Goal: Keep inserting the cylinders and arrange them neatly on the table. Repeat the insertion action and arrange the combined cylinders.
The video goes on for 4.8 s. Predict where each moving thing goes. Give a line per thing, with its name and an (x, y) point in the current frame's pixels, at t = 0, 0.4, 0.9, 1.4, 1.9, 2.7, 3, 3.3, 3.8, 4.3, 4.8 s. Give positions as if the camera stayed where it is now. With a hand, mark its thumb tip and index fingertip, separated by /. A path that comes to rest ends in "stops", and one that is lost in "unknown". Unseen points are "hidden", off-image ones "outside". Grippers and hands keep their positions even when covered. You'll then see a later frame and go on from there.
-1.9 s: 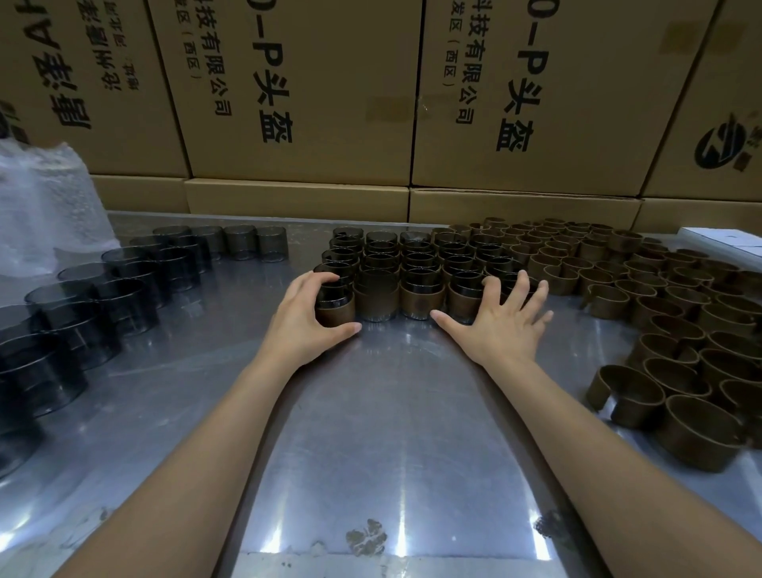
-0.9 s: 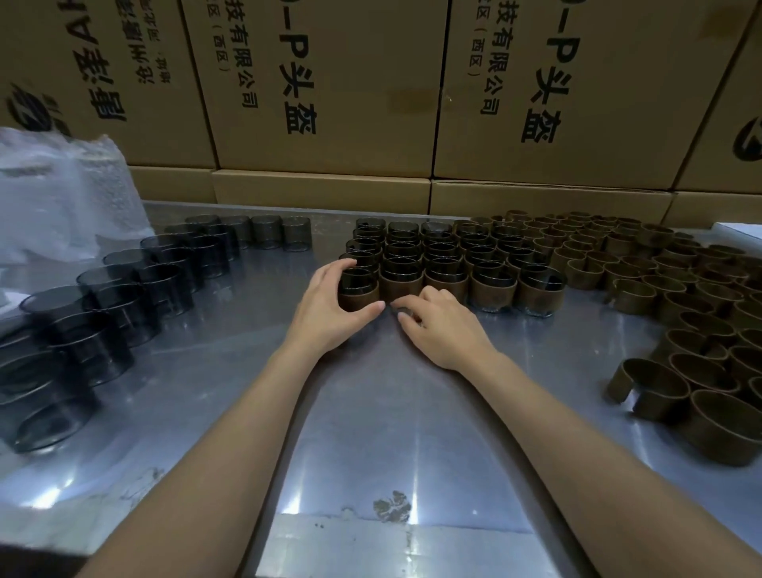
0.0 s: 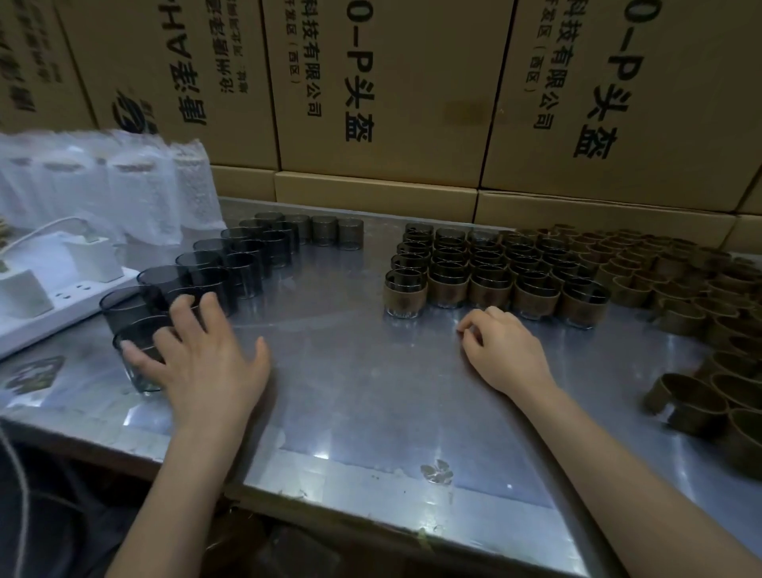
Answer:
smoky black glass cylinder: (149, 355) (364, 335) (488, 337) (498, 337) (497, 342) (497, 342) (497, 342) (494, 345) (499, 343) (497, 338) (500, 324)
brown split sleeve: (685, 403) (685, 403) (685, 403) (685, 403) (685, 403) (577, 358) (536, 309) (505, 319) (507, 317) (501, 314) (503, 310)
left hand: (256, 346)/(204, 303) (431, 353)/(406, 296) (477, 300)/(480, 304) (462, 309)/(473, 318) (463, 321)/(474, 328) (465, 320)/(477, 323) (467, 294)/(484, 301) (515, 307)/(511, 307) (516, 312)/(510, 307) (489, 299)/(487, 308) (492, 282)/(491, 303)
right hand: (467, 323)/(460, 324) (468, 330)/(459, 330) (455, 355)/(479, 319) (477, 341)/(501, 293) (592, 332)/(635, 311) (555, 365)/(572, 331) (502, 316)/(530, 271) (478, 335)/(493, 287) (512, 312)/(514, 278) (521, 300)/(501, 299) (527, 300)/(503, 291)

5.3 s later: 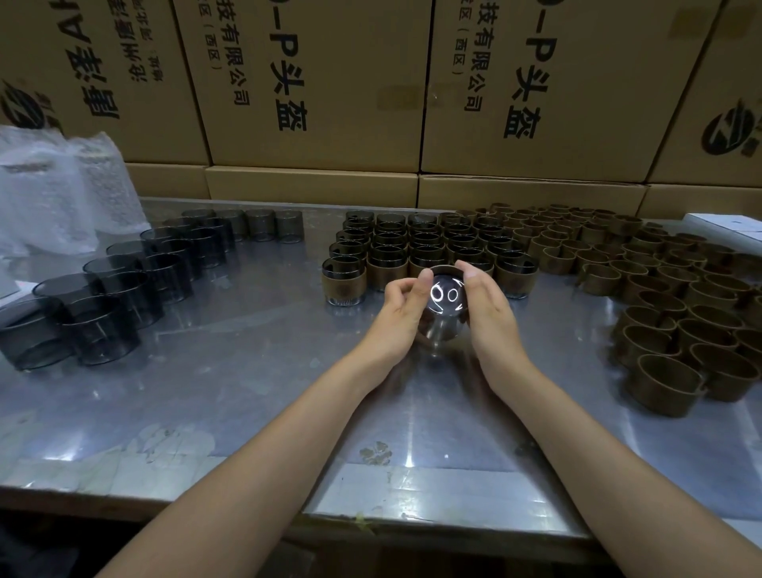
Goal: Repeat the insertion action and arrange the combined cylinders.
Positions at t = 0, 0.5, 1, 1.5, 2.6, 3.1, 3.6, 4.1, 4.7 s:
smoky black glass cylinder: (443, 304) (440, 290) (451, 288) (436, 312) (390, 291) stops
brown split sleeve: (443, 300) (440, 292) (451, 288) (436, 301) (392, 296) (393, 294) stops
brown split sleeve: hidden hidden hidden hidden (645, 325) (625, 323) (603, 320) (551, 316) (551, 316)
brown split sleeve: hidden hidden hidden hidden hidden hidden (591, 299) (550, 296) (550, 296)
brown split sleeve: (666, 384) (666, 384) (666, 384) (666, 384) (666, 384) (650, 387) (643, 385) (629, 387) (629, 387)
brown split sleeve: (645, 343) (645, 343) (645, 343) (645, 343) (645, 343) (631, 354) (602, 347) (583, 351) (583, 351)
brown split sleeve: (724, 371) (724, 371) (724, 371) (724, 371) (724, 371) (733, 373) (685, 362) (653, 355) (654, 354)
brown split sleeve: hidden hidden hidden hidden (707, 341) (670, 333) (643, 328) (623, 324) (596, 322)
left hand: (434, 265)/(425, 282) (426, 267)/(439, 282) (427, 274)/(460, 284) (412, 241)/(430, 303) (392, 294)/(386, 278) (387, 289)/(385, 268) (390, 289)/(388, 266) stops
right hand: (465, 270)/(452, 260) (460, 265)/(430, 286) (489, 272)/(430, 276) (450, 264)/(427, 287) (422, 312)/(422, 288) (607, 273)/(651, 258) (580, 290)/(600, 282) (590, 272)/(607, 268) (543, 254)/(543, 251)

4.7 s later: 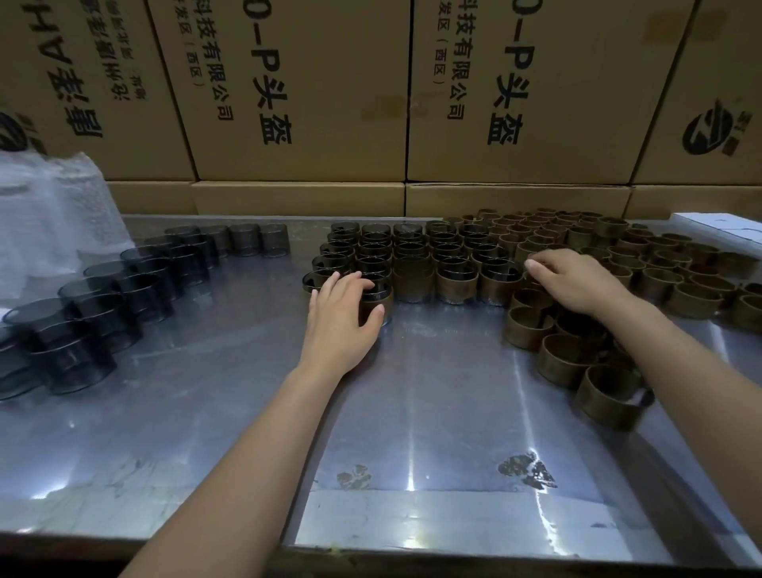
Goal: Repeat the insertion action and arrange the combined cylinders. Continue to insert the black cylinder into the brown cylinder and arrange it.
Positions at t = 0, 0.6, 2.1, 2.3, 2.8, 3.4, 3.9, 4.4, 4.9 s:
brown split sleeve: (376, 305) (356, 308) stops
smoky black glass cylinder: (71, 356) (71, 356) (405, 334) (396, 323) (431, 324) (430, 331) stops
brown split sleeve: (529, 328) (529, 328) (529, 328) (529, 328) (529, 328) (523, 325) (456, 287) (440, 298) (423, 313)
left hand: (376, 301)/(371, 278) (350, 292)/(344, 277) (416, 354)/(425, 350) (420, 325)/(410, 304) (446, 353)/(422, 291) (443, 356)/(420, 295) (453, 352)/(424, 299) (423, 298)/(437, 291) (414, 302)/(432, 292)
right hand: (526, 261)/(527, 258) (405, 334)/(404, 328) (421, 321)/(414, 347) (410, 302)/(409, 322) (414, 323)/(423, 287) (501, 318)/(517, 303) (494, 262)/(465, 256) (462, 265)/(441, 262) (442, 282)/(412, 291)

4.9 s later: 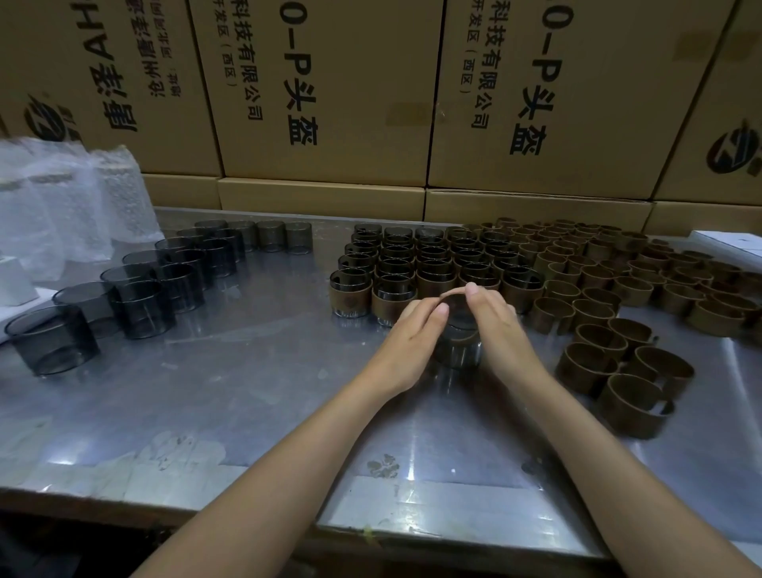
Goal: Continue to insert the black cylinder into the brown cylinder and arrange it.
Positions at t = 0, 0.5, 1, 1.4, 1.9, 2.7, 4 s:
smoky black glass cylinder: (458, 337) (446, 333) (455, 330) (455, 315) (463, 318) (467, 308) (447, 330)
brown split sleeve: (460, 312) (445, 310) (455, 308) (457, 300) (463, 323) (466, 311) (447, 335)
left hand: (442, 304)/(458, 295) (431, 300)/(441, 303) (449, 305)/(456, 299) (436, 288)/(452, 291) (438, 284)/(449, 299) (446, 289)/(474, 298) (432, 310)/(431, 298)
right hand: (470, 286)/(441, 293) (438, 309)/(451, 297) (456, 302)/(459, 297) (464, 285)/(458, 293) (481, 279)/(456, 287) (500, 284)/(437, 289) (432, 327)/(450, 290)

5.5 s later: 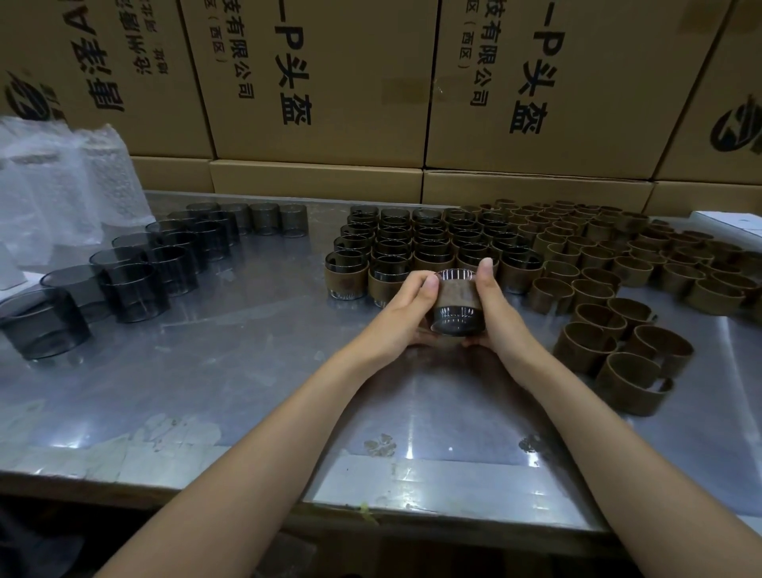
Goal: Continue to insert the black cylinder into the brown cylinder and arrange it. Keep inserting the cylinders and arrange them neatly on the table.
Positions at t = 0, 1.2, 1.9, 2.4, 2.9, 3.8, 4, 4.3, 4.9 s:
smoky black glass cylinder: (457, 303) (442, 287) (437, 283) stops
brown split sleeve: (457, 293) (440, 294) (435, 290) stops
smoky black glass cylinder: (137, 292) (137, 292) (137, 292) (137, 292) (137, 292) (156, 291) (231, 292) (356, 324) (425, 294)
left hand: (435, 274)/(448, 282) (388, 295)/(344, 249) (391, 294)/(355, 255) (391, 295)/(355, 256) (368, 303)/(333, 260) (195, 310)/(187, 297) (259, 308)/(263, 310) (383, 351)/(389, 350) (426, 267)/(426, 243)
right hand: (479, 261)/(441, 276) (430, 276)/(464, 259) (422, 280)/(458, 247) (435, 287)/(462, 255) (453, 313)/(460, 323) (452, 310)/(460, 322) (453, 310)/(460, 322) (449, 311)/(456, 322) (432, 276)/(430, 288)

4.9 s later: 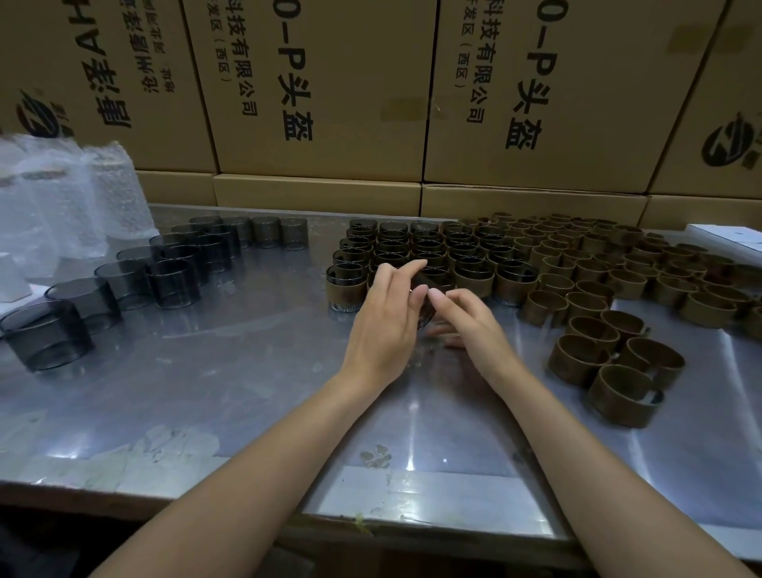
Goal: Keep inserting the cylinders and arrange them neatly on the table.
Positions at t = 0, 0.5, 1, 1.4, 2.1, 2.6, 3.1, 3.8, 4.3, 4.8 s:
smoky black glass cylinder: (420, 307) (461, 310) (455, 328) (456, 328) (454, 339) (451, 339) (444, 327) (441, 327) (435, 312) (436, 305)
brown split sleeve: (544, 307) (544, 307) (544, 307) (534, 300) (464, 260) (402, 260) (428, 283) (443, 299) (435, 289) (437, 289)
left hand: (420, 281)/(421, 257) (450, 322)/(440, 296) (463, 336)/(435, 312) (460, 335)/(437, 311) (438, 291)/(440, 288) (384, 262)/(398, 283) (405, 274)/(416, 302) (442, 301)/(443, 301) (418, 282)/(441, 284) (414, 264)/(436, 274)
right hand: (427, 290)/(426, 301) (442, 302)/(463, 282) (489, 275)/(478, 286) (505, 311)/(512, 308) (455, 281)/(456, 278) (423, 308)/(454, 268) (463, 269)/(458, 260) (460, 279)/(447, 287) (440, 274)/(437, 287) (455, 266)/(432, 276)

